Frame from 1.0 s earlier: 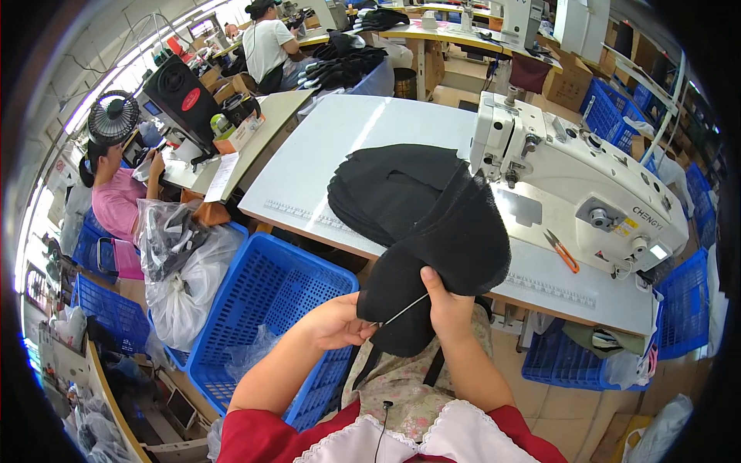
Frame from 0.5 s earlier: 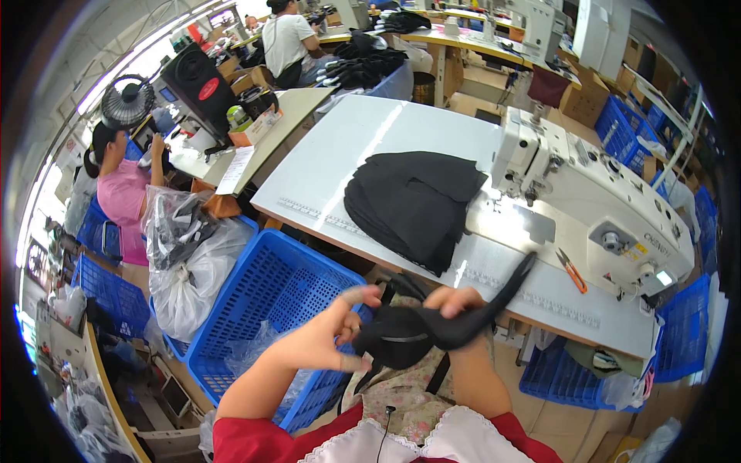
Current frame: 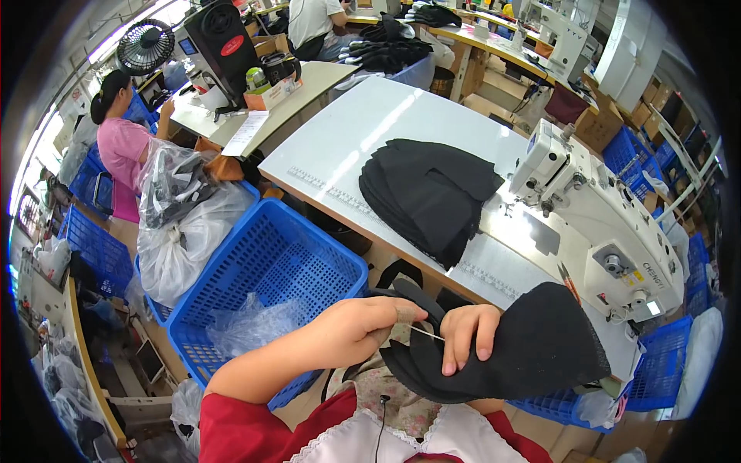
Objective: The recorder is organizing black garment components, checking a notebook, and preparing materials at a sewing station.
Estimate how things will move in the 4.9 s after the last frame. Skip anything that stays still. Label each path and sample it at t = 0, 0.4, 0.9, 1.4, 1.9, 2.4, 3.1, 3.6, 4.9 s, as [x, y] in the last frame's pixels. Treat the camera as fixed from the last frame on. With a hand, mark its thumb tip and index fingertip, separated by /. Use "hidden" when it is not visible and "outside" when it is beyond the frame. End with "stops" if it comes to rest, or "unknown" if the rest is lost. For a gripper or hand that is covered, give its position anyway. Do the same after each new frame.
black fabric piece with a pale seam: [492, 353] [478, 321] [438, 259] [368, 235] [279, 265] [305, 274] [300, 286] [321, 279] [321, 279]
stack of black fabric panels: [426, 194] [426, 194] [426, 194] [426, 194] [426, 194] [426, 194] [426, 194] [426, 194] [414, 150]
left hand: [385, 330]/[419, 315] [381, 343]/[404, 333] [353, 311]/[368, 293] [304, 276]/[306, 255] [240, 262]/[236, 254] [293, 278]/[295, 271] [312, 314]/[298, 299] [303, 265]/[299, 275] [391, 154]/[382, 159]
right hand: [516, 336]/[484, 358] [482, 319]/[483, 293] [423, 263]/[429, 242] [346, 251]/[351, 241] [287, 307]/[292, 288] [346, 322]/[342, 313] [340, 319]/[337, 311] [421, 326]/[420, 320] [447, 344]/[442, 337]

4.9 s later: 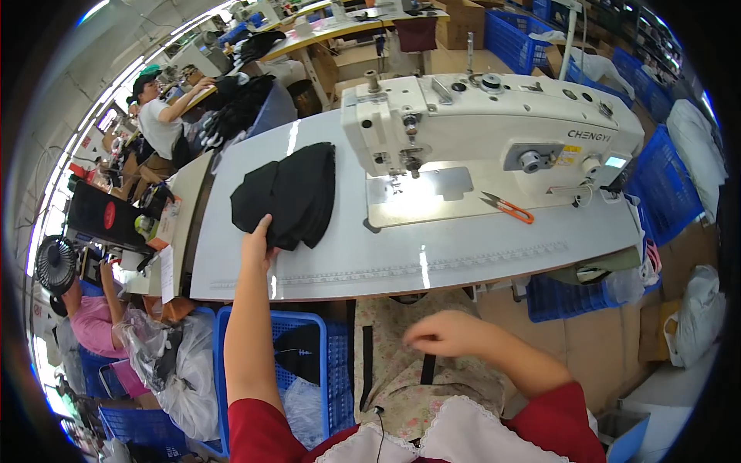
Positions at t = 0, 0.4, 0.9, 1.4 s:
stack of black fabric panels: [287, 197] [300, 188] stops
left hand: [271, 215]/[272, 221] [353, 344]/[363, 349] [330, 302]/[335, 321] [355, 335]/[349, 346]
right hand: [420, 347]/[413, 341] [487, 364]/[483, 370] [459, 286]/[453, 292] [511, 333]/[508, 337]

